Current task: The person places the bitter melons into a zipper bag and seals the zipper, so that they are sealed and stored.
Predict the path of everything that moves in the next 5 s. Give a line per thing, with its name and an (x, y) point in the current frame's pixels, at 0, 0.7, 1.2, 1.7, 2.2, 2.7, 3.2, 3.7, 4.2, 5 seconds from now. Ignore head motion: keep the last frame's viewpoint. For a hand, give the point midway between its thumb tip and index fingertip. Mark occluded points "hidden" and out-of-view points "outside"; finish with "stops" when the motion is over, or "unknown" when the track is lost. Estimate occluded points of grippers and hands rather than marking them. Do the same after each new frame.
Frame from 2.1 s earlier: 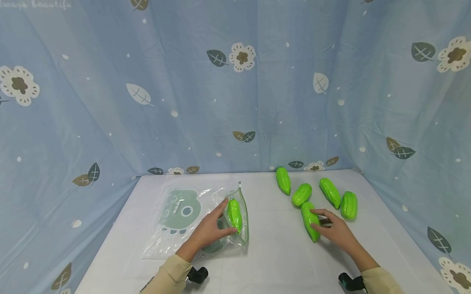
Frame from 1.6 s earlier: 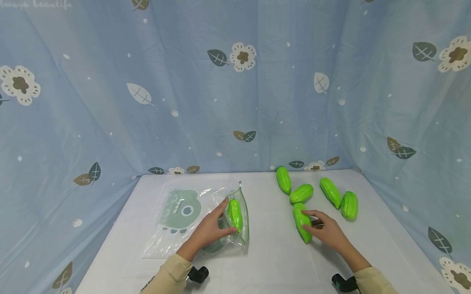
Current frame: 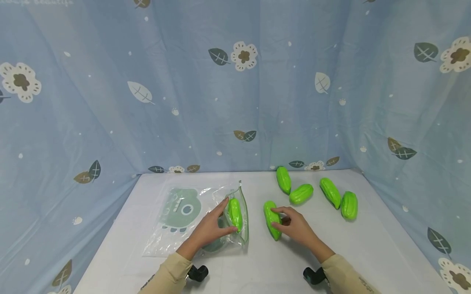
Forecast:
green bitter melon: (272, 220) (272, 220) (270, 219) (264, 218) (258, 217) (252, 216) (250, 217) (248, 216) (246, 216) (244, 215)
right hand: (269, 219) (269, 219) (267, 218) (261, 217) (254, 218) (249, 218) (245, 218) (243, 216) stops

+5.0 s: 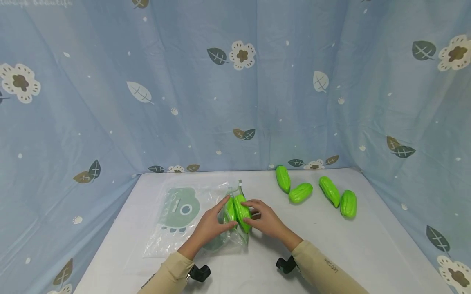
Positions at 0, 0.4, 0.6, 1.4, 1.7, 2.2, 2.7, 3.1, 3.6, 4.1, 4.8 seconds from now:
right hand: (239, 213) (238, 213) (238, 212) (236, 214) (235, 214) (234, 213) (235, 214) (237, 213) (247, 211) (262, 212) (285, 208)

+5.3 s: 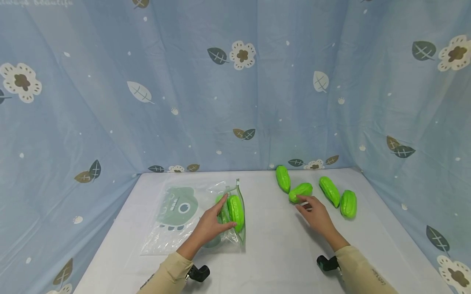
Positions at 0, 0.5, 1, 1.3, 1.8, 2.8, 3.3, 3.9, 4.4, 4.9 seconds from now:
green bitter melon: (301, 193) (300, 193) (300, 193) (299, 193) (297, 195) (291, 203) (286, 209) (280, 214) (277, 216) (276, 217)
right hand: (296, 203) (303, 194) (300, 191) (298, 191) (296, 193) (290, 203) (284, 210) (278, 216) (275, 218) (274, 219)

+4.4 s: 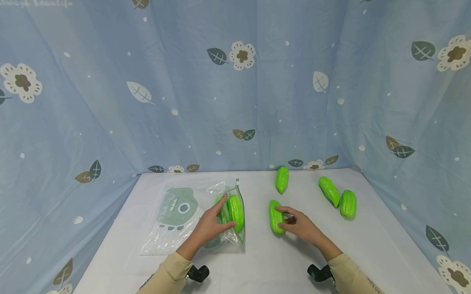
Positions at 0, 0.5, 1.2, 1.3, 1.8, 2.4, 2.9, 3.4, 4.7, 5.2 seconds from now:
green bitter melon: (277, 216) (276, 217) (275, 217) (275, 217) (271, 215) (263, 215) (255, 215) (252, 215) (246, 214) (244, 213)
right hand: (275, 218) (274, 219) (273, 218) (273, 218) (270, 217) (261, 217) (254, 219) (251, 220) (245, 217) (242, 216)

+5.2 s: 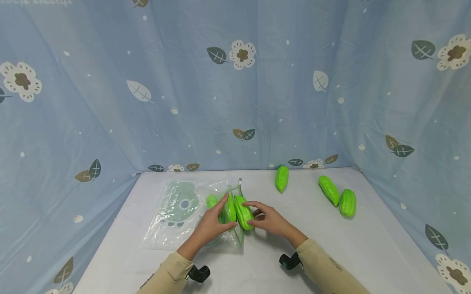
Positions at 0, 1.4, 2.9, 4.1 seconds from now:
green bitter melon: (214, 209) (208, 208) (203, 208) (203, 208)
green bitter melon: (244, 212) (239, 212) (234, 212) (234, 213)

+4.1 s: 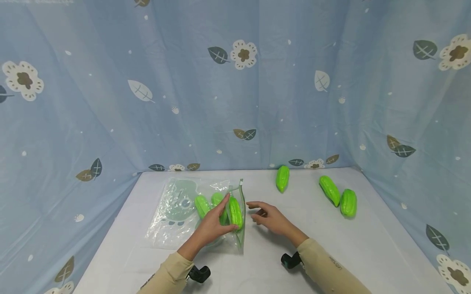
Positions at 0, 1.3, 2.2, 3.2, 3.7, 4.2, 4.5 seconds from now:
right hand: (247, 212) (273, 208) (283, 191) (286, 178) (283, 176) stops

